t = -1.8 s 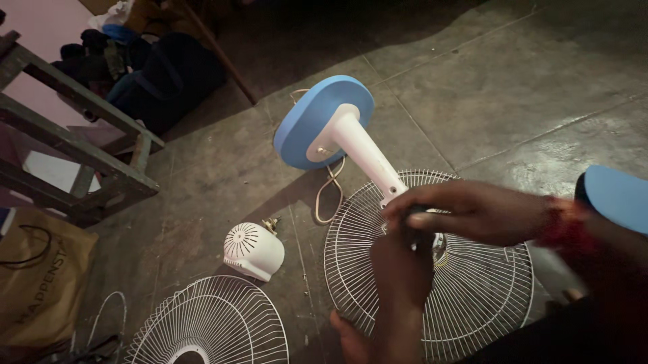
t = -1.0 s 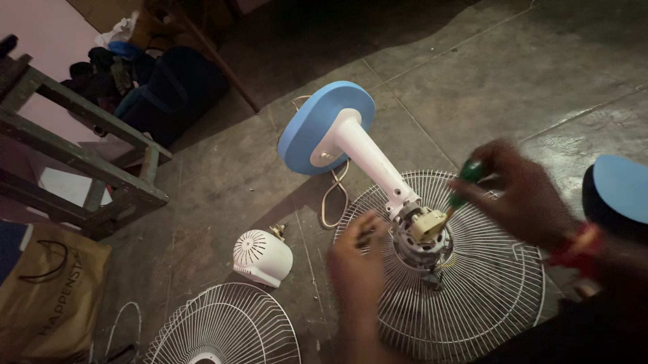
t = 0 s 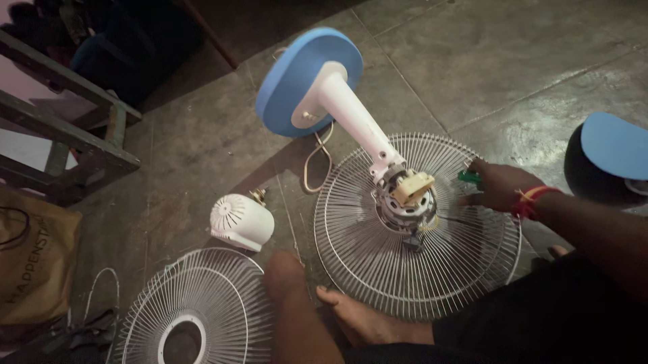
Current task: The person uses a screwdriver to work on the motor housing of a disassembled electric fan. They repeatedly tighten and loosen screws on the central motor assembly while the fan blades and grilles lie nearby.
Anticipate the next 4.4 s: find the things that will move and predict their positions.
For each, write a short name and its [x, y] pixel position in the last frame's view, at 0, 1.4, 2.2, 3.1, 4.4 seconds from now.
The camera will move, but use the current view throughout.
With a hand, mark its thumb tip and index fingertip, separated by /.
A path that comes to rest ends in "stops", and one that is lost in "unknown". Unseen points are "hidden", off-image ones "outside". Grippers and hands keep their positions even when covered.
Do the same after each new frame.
green-handled screwdriver: [469, 179] [487, 142] [476, 150] [479, 156] [486, 132]
left hand: [291, 258]/[290, 262] [351, 214]/[345, 216] [381, 193]/[376, 192] [384, 191]/[376, 185] [402, 192]/[395, 187]
right hand: [462, 204]/[472, 172] [466, 167]/[487, 140] [452, 162]/[475, 147] [456, 165]/[472, 147] [463, 138]/[469, 138]

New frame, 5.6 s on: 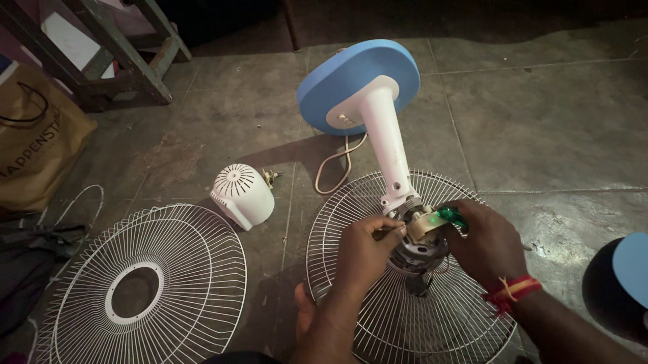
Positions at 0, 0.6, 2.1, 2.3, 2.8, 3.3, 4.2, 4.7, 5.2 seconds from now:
green-handled screwdriver: [453, 217] [452, 220] [488, 165] [471, 177] [431, 187] [480, 184] [458, 208] [454, 212] [453, 211]
right hand: [443, 226]/[444, 210] [442, 226]/[441, 210] [486, 181]/[480, 168] [491, 161]/[493, 142] [437, 180]/[443, 161] [509, 166]/[512, 151] [427, 224]/[447, 207] [426, 224]/[437, 212] [424, 224]/[439, 211]

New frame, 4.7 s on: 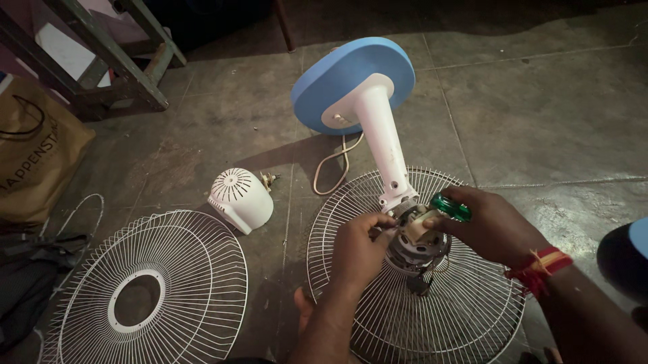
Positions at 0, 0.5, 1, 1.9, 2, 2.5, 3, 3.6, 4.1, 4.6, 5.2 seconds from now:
green-handled screwdriver: [453, 209] [451, 209] [458, 196] [264, 206] [239, 227] [220, 278] [275, 208] [330, 223] [458, 233] [503, 210] [521, 194]
small metal screws: [378, 232] [386, 233] [279, 279] [98, 357] [110, 361] [142, 357] [192, 259] hidden hidden [347, 229] [393, 234]
left hand: [395, 232]/[394, 222] [395, 236]/[396, 224] [396, 233]/[394, 220] [117, 348]/[111, 347] [123, 352]/[117, 353] [150, 355]/[140, 357] [205, 263]/[205, 262] [277, 202]/[277, 209] [320, 221]/[314, 223] [366, 224]/[363, 224] [405, 231]/[400, 223]
right hand: [424, 223]/[435, 210] [422, 223]/[436, 209] [434, 216]/[446, 200] [292, 270]/[290, 254] [261, 265]/[254, 246] [213, 283]/[210, 266] [266, 228]/[263, 221] [310, 224]/[313, 217] [417, 237]/[416, 229] [491, 183]/[482, 182] [569, 141]/[504, 167]

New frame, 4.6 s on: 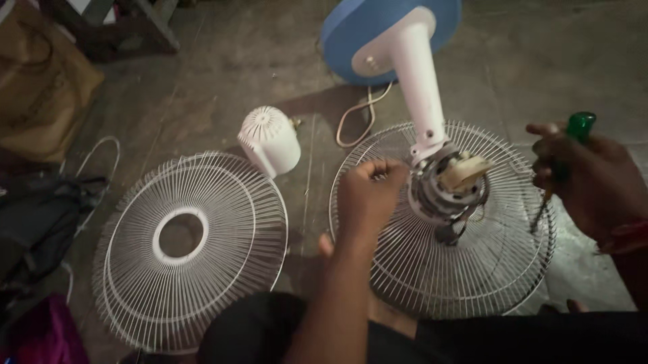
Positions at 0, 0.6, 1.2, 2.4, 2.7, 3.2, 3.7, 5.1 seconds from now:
green-handled screwdriver: [562, 164] [593, 144] [583, 129] [251, 241] [256, 237] [345, 179] [315, 155] [297, 96]
small metal screws: [380, 176] [430, 184] hidden [187, 253] [189, 247] [218, 190] hidden hidden
left hand: [403, 171]/[397, 172] [445, 181]/[439, 173] [448, 162]/[443, 160] [204, 249]/[197, 252] [204, 242]/[199, 246] [228, 186]/[228, 182] [219, 195]/[218, 196] [239, 123]/[240, 126]
right hand: [557, 131]/[537, 132] outside/[573, 113] [573, 98]/[541, 116] [253, 240]/[232, 226] [258, 243]/[252, 235] [331, 168]/[330, 162] [300, 160]/[298, 156] [277, 104]/[286, 97]

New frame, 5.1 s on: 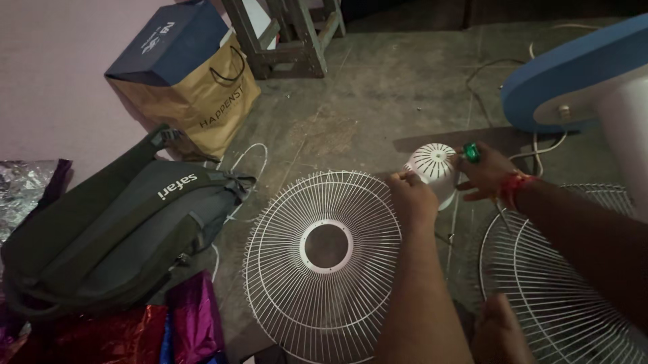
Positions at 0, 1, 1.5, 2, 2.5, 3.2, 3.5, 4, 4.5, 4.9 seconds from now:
green-handled screwdriver: [474, 158] [488, 173] [455, 246] [456, 244] [476, 221] [496, 221] [570, 172] outside outside outside
left hand: [411, 174]/[406, 175] [400, 170]/[389, 170] [411, 175]/[404, 177] [417, 175]/[410, 178] [445, 166]/[438, 168] [468, 209]/[484, 215] [473, 208]/[478, 218] [523, 222]/[536, 223] [569, 241]/[569, 236] [574, 253]/[572, 244]
right hand: [453, 162]/[455, 156] [469, 171]/[475, 177] [457, 251]/[454, 248] [466, 245]/[457, 239] [468, 231]/[479, 223] [495, 234]/[493, 217] [557, 185]/[554, 168] outside outside outside

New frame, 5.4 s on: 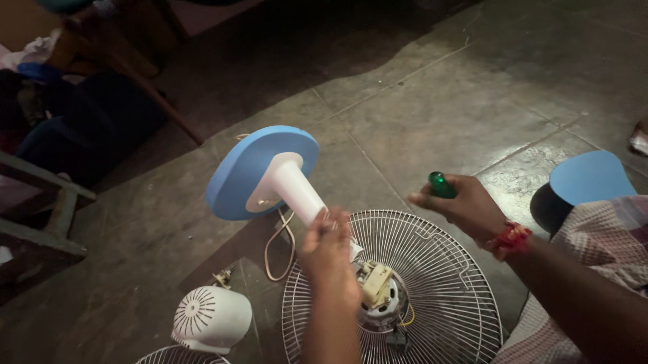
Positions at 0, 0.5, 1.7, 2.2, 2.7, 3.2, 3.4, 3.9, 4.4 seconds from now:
green-handled screwdriver: [441, 187] [429, 206] [469, 196] [458, 191] [534, 145] [545, 160] [530, 164] [532, 156] [570, 172]
left hand: [333, 225]/[332, 216] [398, 203]/[403, 192] [345, 291]/[341, 284] [381, 291]/[379, 281] [474, 228]/[470, 228] [476, 242]/[470, 241] [488, 239]/[481, 243] [499, 220]/[498, 224] [515, 226]/[512, 233]
right hand: [416, 204]/[422, 207] [414, 221]/[414, 212] [449, 181]/[446, 186] [438, 185]/[437, 190] [520, 159]/[517, 159] [528, 173]/[539, 175] [519, 173]/[533, 169] [512, 172]/[534, 165] [537, 188]/[582, 184]

